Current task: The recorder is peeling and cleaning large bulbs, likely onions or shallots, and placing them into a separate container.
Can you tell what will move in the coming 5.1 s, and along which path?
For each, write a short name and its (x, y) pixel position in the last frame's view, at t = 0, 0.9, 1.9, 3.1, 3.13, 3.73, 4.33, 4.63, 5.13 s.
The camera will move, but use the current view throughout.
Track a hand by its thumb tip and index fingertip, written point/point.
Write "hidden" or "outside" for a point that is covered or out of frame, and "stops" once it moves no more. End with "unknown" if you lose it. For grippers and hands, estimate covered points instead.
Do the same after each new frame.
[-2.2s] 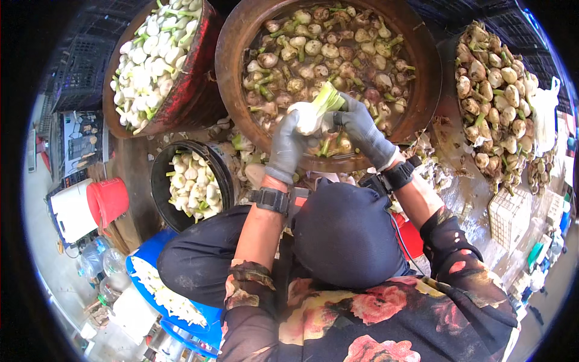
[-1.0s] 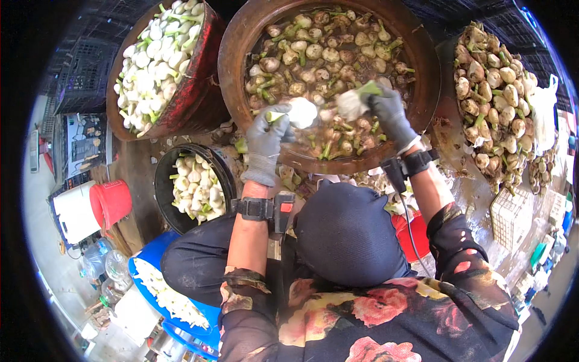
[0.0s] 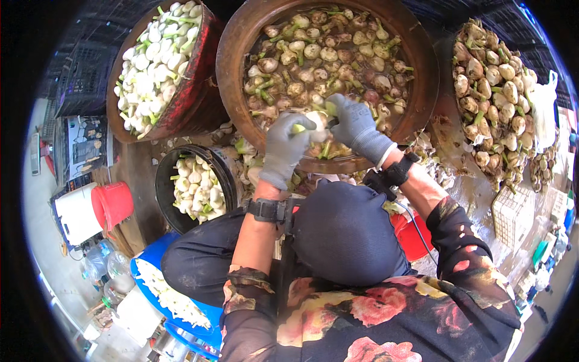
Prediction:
garlic bulb with green stem: (314, 124) (328, 129) hidden hidden hidden hidden hidden hidden hidden
garlic bulb with green stem: hidden hidden hidden (316, 128) (316, 128) (299, 121) (311, 135) (266, 112) (324, 141)
left hand: (302, 134)/(310, 126) (301, 138)/(308, 133) (153, 94)/(169, 72) (327, 142)/(311, 116) (327, 142)/(310, 115) (278, 110)/(306, 118) (302, 127)/(300, 123) (239, 105)/(255, 98) (316, 137)/(316, 128)
right hand: (330, 121)/(334, 104) (356, 117)/(358, 104) (336, 112)/(333, 107) (329, 126)/(331, 136) (329, 128)/(332, 137) (328, 134)/(324, 127) (366, 133)/(370, 123) (423, 185)/(425, 177) (341, 125)/(339, 120)

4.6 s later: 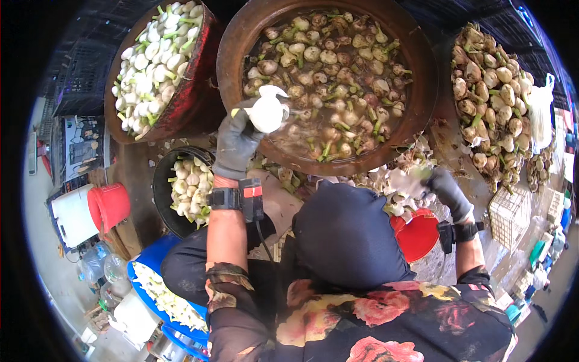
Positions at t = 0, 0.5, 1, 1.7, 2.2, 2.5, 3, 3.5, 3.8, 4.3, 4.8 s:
garlic bulb with green stem: (266, 114) (324, 143) hidden hidden hidden hidden hidden hidden hidden hidden hidden
garlic bulb with green stem: hidden hidden hidden (331, 101) (313, 126) (309, 129) (302, 125) (299, 123) (286, 126) (308, 135) (302, 129)
small dark peeling knife: hidden hidden hidden hidden (331, 123) (333, 127) (325, 135) (332, 129) hidden hidden hidden
left hand: (239, 107)/(255, 100) (317, 140)/(316, 130) (144, 88)/(161, 70) (278, 115)/(273, 105) (321, 137)/(309, 113) (319, 133)/(307, 118) (299, 124)/(304, 123) (281, 118)/(281, 117) (272, 118)/(275, 122) (302, 130)/(302, 130) (297, 129)/(295, 125)
right hand: (421, 186)/(423, 178) (341, 127)/(339, 122) (416, 151)/(412, 136) (339, 94)/(339, 89) (319, 115)/(324, 124) (322, 128)/(322, 133) (317, 134)/(313, 124) (322, 137)/(314, 129) (351, 105)/(344, 100) (321, 125)/(318, 111) (316, 133)/(314, 119)

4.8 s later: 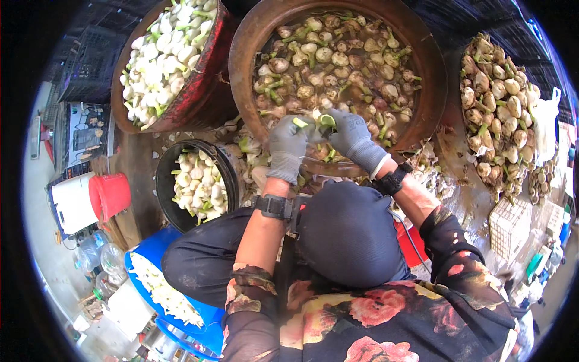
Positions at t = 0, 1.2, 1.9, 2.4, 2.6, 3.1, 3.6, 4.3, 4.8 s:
garlic bulb with green stem: (313, 128) (269, 112) hidden hidden hidden hidden hidden hidden hidden
small dark peeling knife: hidden hidden hidden (339, 123) (335, 127) (334, 133) (335, 131) (340, 136) (348, 131)
left hand: (309, 128)/(307, 123) (251, 104)/(258, 104) (254, 132)/(255, 117) (323, 143)/(313, 109) (323, 148)/(312, 114) (291, 125)/(312, 130) (315, 132)/(312, 120) (296, 119)/(317, 127) (295, 116)/(305, 120)
right hand: (327, 133)/(325, 118) (308, 120)/(303, 128) (336, 125)/(334, 123) (326, 118)/(325, 125) (322, 121)/(322, 129) (320, 128)/(322, 132) (322, 122)/(325, 129) (327, 129)/(326, 131) (336, 139)/(330, 131)

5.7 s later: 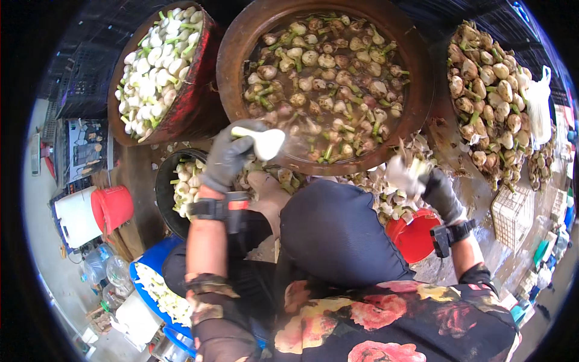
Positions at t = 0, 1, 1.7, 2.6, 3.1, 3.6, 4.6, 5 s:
garlic bulb with green stem: hidden hidden (307, 131) (287, 124) (286, 124) (298, 122) (312, 137) (266, 117)
left hand: (250, 138)/(259, 128) (296, 133)/(289, 115) (316, 145)/(302, 117) (279, 117)/(294, 116) (269, 115)/(285, 118) (289, 112)/(287, 111) (304, 133)/(305, 123) (251, 121)/(257, 109)
right hand: (415, 184)/(414, 177) (324, 113)/(323, 111) (315, 123)/(318, 129) (311, 123)/(307, 112) (304, 132)/(306, 132) (324, 121)/(325, 115) (322, 133)/(321, 127) (348, 128)/(351, 120)

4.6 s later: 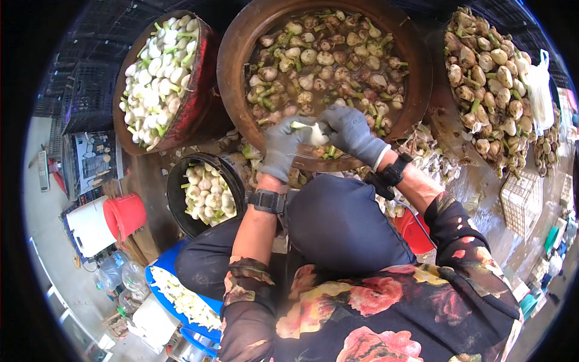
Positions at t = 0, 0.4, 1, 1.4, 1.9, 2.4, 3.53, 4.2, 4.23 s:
garlic bulb with green stem: (316, 134) (270, 117) (204, 88) hidden hidden hidden hidden hidden hidden
garlic bulb with green stem: hidden hidden hidden hidden (317, 119) (315, 130) (304, 127) (305, 134) (306, 134)
left hand: (308, 131)/(309, 121) (255, 123)/(261, 110) (199, 108)/(209, 95) (234, 116)/(244, 105) (325, 134)/(308, 105) (328, 141)/(314, 116) (298, 113)/(300, 115) (297, 120)/(303, 115) (296, 120)/(302, 115)
right hand: (326, 130)/(324, 123) (352, 123)/(354, 115) (324, 119)/(319, 114) (327, 108)/(328, 106) (325, 106)/(326, 116) (323, 118)/(325, 127) (334, 132)/(328, 132) (313, 125)/(315, 116) (314, 125)/(316, 116)

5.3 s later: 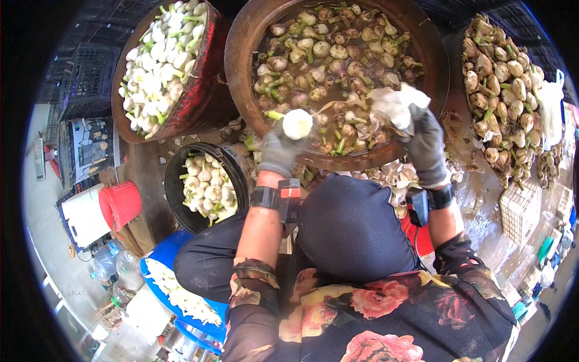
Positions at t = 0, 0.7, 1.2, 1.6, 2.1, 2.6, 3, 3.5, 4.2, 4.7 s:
garlic bulb with green stem: hidden hidden hidden (331, 119) (320, 130) (311, 121) (320, 127) (321, 127) (315, 121) (212, 63)
small dark peeling knife: hidden hidden hidden (350, 116) (348, 128) (356, 121) hidden hidden hidden hidden
left hand: (283, 120)/(290, 111) (312, 117)/(296, 105) (314, 137)/(304, 111) (340, 133)/(325, 98) (323, 130)/(313, 113) (297, 107)/(315, 111) (307, 119)/(306, 121) (310, 119)/(310, 114) (299, 120)/(300, 110) (201, 88)/(210, 73)
right hand: (417, 107)/(403, 97) (375, 96)/(372, 87) (351, 91)/(353, 88) (336, 111)/(337, 116) (336, 129)/(336, 132) (340, 129)/(335, 125) (347, 131)/(346, 124) (408, 169)/(407, 158) (368, 124)/(371, 116) (354, 107)/(353, 101)

